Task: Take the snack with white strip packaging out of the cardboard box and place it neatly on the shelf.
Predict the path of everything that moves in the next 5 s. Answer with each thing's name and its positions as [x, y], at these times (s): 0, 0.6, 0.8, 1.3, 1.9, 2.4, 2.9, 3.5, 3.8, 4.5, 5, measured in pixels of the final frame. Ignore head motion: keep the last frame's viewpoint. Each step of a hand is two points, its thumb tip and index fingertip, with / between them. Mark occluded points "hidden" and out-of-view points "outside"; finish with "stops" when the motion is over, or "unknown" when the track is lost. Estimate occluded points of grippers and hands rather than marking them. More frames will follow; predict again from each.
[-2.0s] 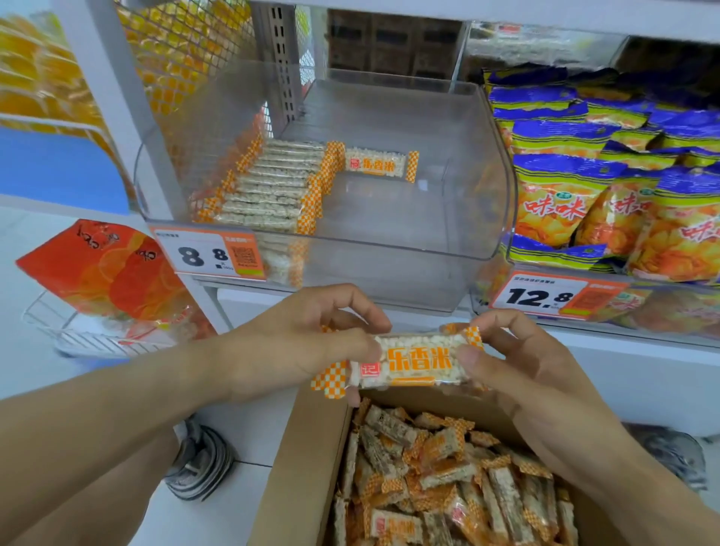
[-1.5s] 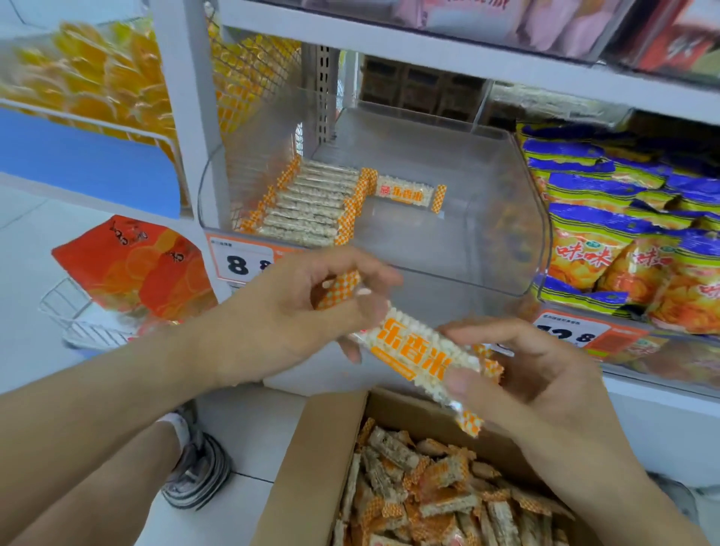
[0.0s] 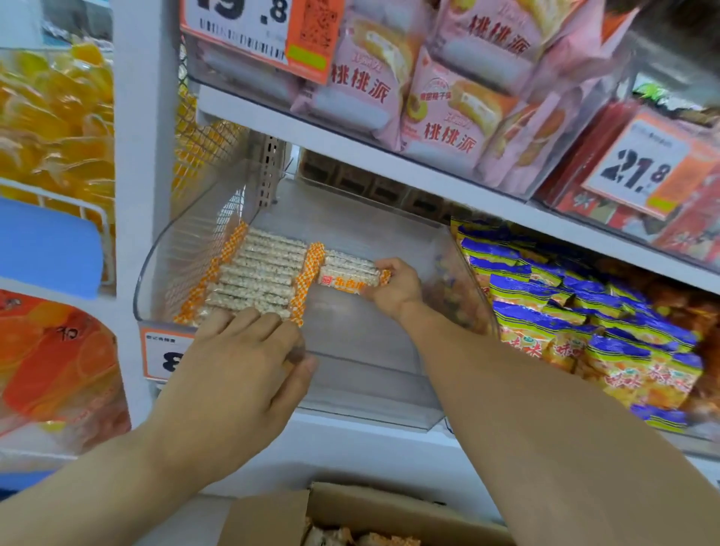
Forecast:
white rice bar with orange checkered ends: hidden hidden hidden hidden hidden outside outside [392, 536] [357, 538] outside outside
white rice bar with orange checkered ends: hidden hidden hidden hidden outside outside outside [433, 525] [417, 485] outside outside
left hand: [308, 354]/[289, 363] [365, 400]/[361, 407] [394, 499]/[387, 498] outside outside outside outside [436, 523]/[430, 502] [404, 516]/[378, 505] outside/[393, 523] outside/[412, 529]
right hand: [360, 292]/[371, 268] [385, 345]/[393, 339] [428, 511]/[425, 523] outside outside outside outside outside/[466, 532] outside/[441, 501] [434, 526]/[425, 434] [433, 545]/[423, 476]

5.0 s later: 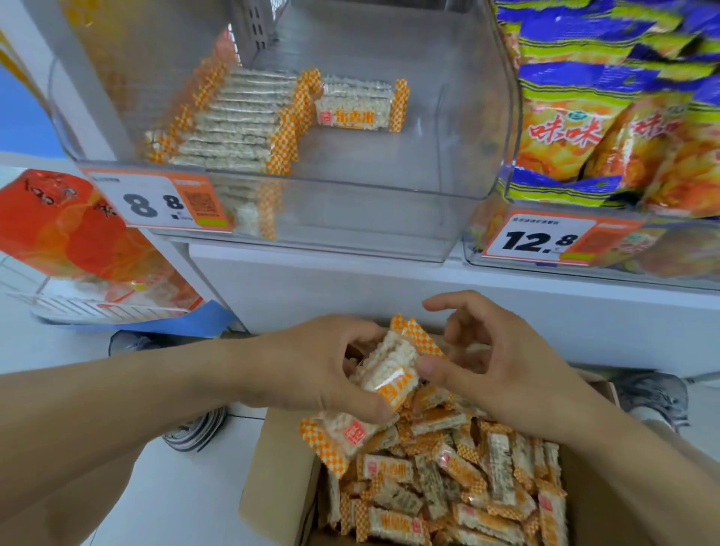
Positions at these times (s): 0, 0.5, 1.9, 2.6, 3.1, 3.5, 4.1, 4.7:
white rice bar with orange checkered ends: [362, 388] [385, 323] [353, 116] stops
white rice bar with orange checkered ends: [377, 396] [389, 346] [357, 134] [350, 128] stops
white rice bar with orange checkered ends: hidden hidden hidden hidden hidden hidden [382, 430] [404, 411]
white rice bar with orange checkered ends: hidden hidden hidden hidden [490, 535] [490, 535] [479, 521] [446, 408]
left hand: [398, 420]/[412, 352] [364, 361]/[365, 317] [272, 181]/[277, 178] [326, 207]/[326, 207] [403, 422]/[405, 406] [408, 482]/[409, 437] [386, 483]/[391, 474] [410, 389]/[391, 391]
right hand: [421, 363]/[421, 304] [412, 359]/[415, 317] [370, 142]/[383, 95] [366, 223]/[366, 215] [459, 441]/[466, 460] [489, 495]/[492, 485] outside/[506, 518] [456, 437]/[469, 430]

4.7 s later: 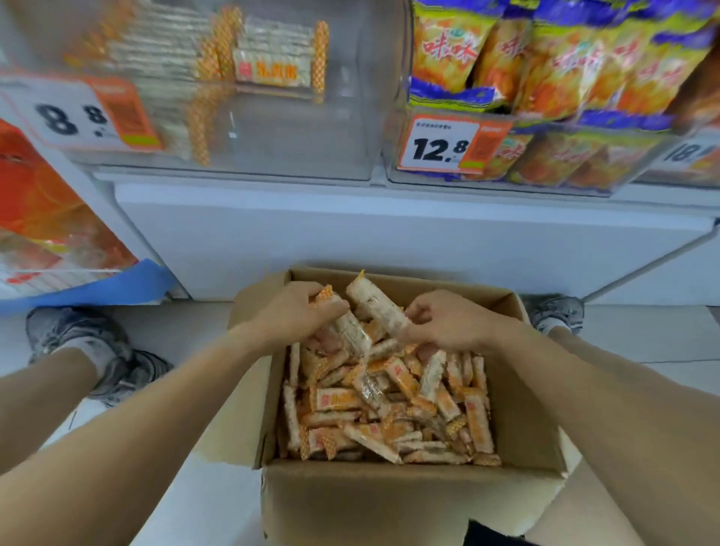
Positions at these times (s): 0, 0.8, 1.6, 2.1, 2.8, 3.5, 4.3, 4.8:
white rice bar with orange checkered ends: [348, 325] [290, 223] [341, 204] [326, 181] outside [270, 78] [266, 63] [261, 67]
white rice bar with orange checkered ends: [380, 306] [382, 207] [348, 208] [326, 191] [260, 10] [267, 94] [263, 78] [259, 82]
left hand: [351, 303]/[335, 311] [274, 244]/[304, 200] [335, 214]/[332, 203] [314, 194]/[324, 168] [198, 110]/[193, 86] [169, 86]/[196, 79] [169, 80]/[197, 80] [168, 76]/[198, 78]
right hand: [393, 336]/[404, 332] [398, 243]/[413, 219] [364, 244]/[365, 206] [355, 213]/[352, 184] [304, 42]/outside [293, 103]/[293, 61] [294, 96]/[303, 44] [286, 94]/[298, 62]

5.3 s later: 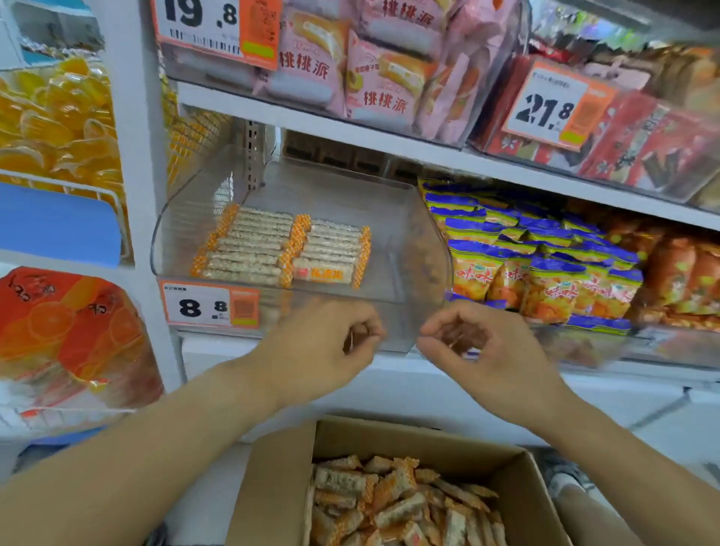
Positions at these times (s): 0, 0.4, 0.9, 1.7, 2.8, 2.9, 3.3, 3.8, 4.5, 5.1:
white rice bar with orange checkered ends: hidden hidden hidden [384, 541] [406, 469] [403, 448] [424, 387] [406, 426] [399, 434] [402, 397]
white rice bar with orange checkered ends: hidden hidden hidden [426, 532] [439, 440] [434, 428] [432, 388] [434, 390] [421, 415] [428, 397]
open cardboard box of snack bars: [399, 495] [399, 495] [399, 495] outside outside stops
left hand: [374, 339]/[379, 341] [426, 475]/[423, 464] [423, 516]/[412, 458] [400, 536]/[382, 496] [406, 450]/[397, 452] [407, 425]/[392, 425] [430, 373]/[412, 379] [403, 436]/[404, 394] [405, 459]/[405, 429] [417, 429]/[414, 405]
right hand: [420, 345]/[423, 340] [467, 494]/[466, 480] [471, 520]/[472, 476] outside/[429, 516] [461, 487]/[440, 413] [450, 473]/[438, 429] [448, 405]/[436, 407] [455, 399]/[433, 407] [444, 430]/[440, 431] [446, 416]/[442, 416]

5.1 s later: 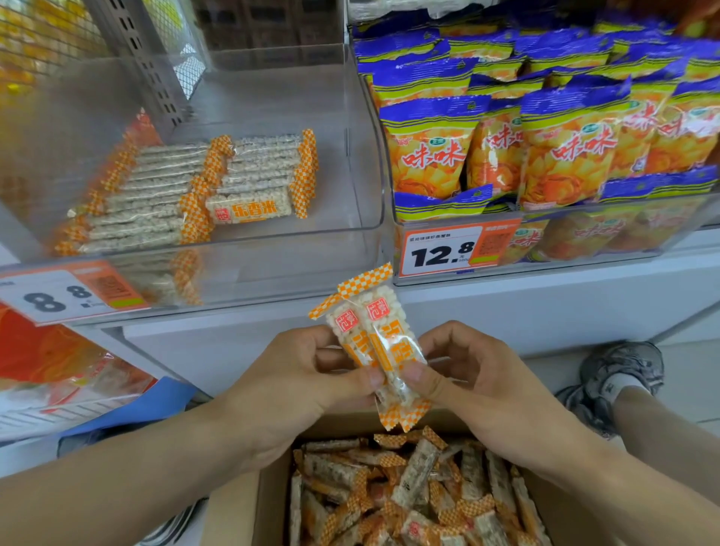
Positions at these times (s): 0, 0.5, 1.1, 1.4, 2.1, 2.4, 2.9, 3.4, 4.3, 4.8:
white rice bar with orange checkered ends: [358, 349] [314, 363] [222, 165] [252, 211] stops
white rice bar with orange checkered ends: [389, 343] [323, 358] [215, 185] [251, 228] stops
white rice bar with orange checkered ends: hidden hidden hidden hidden hidden hidden hidden [373, 472] [359, 524] [361, 521]
white rice bar with orange checkered ends: [416, 471] [416, 471] [416, 471] [416, 471] [416, 471] [416, 471] [414, 472] [416, 488] [409, 454] [385, 531]
left hand: [379, 388]/[379, 353] [341, 371]/[335, 353] [148, 286]/[136, 246] [144, 278]/[130, 254] [127, 261]/[126, 246] [307, 389]/[308, 387] [400, 487]/[394, 440] [383, 478]/[380, 462] [354, 464]/[371, 495] [404, 497]/[353, 479]
right hand: [406, 370]/[413, 364] [344, 399]/[352, 342] [242, 203]/[244, 160] [277, 233]/[270, 200] [228, 183]/[227, 166] [341, 347]/[354, 350] [428, 467]/[412, 443] [408, 483]/[410, 446] [405, 471]/[414, 442] [463, 531]/[453, 503]

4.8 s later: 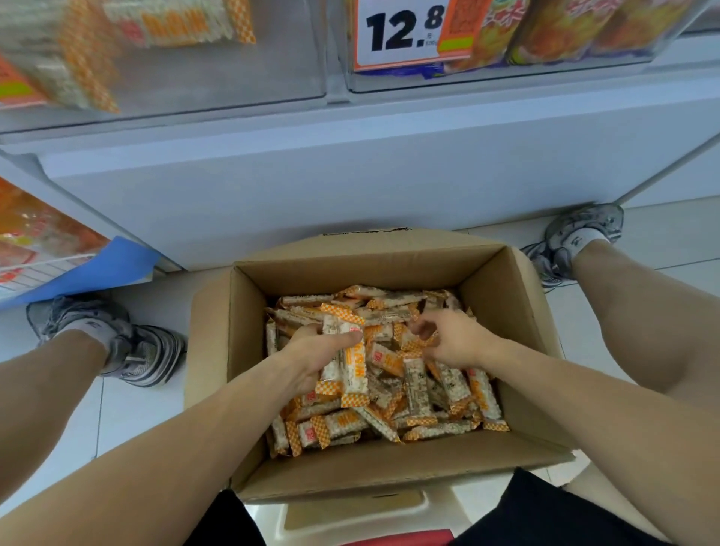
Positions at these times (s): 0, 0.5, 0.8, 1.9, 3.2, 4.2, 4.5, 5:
white rice bar with orange checkered ends: [331, 351] [338, 355] [351, 281] [215, 112] [156, 178] [231, 195] [251, 192] [238, 194]
white rice bar with orange checkered ends: [353, 360] [366, 361] [391, 286] [260, 158] [270, 163] [318, 119] [313, 140] [332, 148]
white rice bar with orange checkered ends: [416, 385] [407, 361] [446, 253] [344, 127] [333, 117] [317, 77] [313, 103] [328, 113]
left hand: [368, 328]/[323, 323] [392, 323]/[355, 328] [401, 246]/[397, 252] [304, 93]/[297, 110] [226, 131]/[234, 147] [254, 184]/[257, 175] [250, 177]/[263, 170] [233, 166]/[268, 165]
right hand: [419, 353]/[413, 336] [396, 351]/[414, 347] [448, 276]/[446, 250] [352, 135]/[359, 89] [376, 138]/[384, 141] [367, 110]/[344, 117] [357, 131]/[327, 135] [375, 130]/[347, 143]

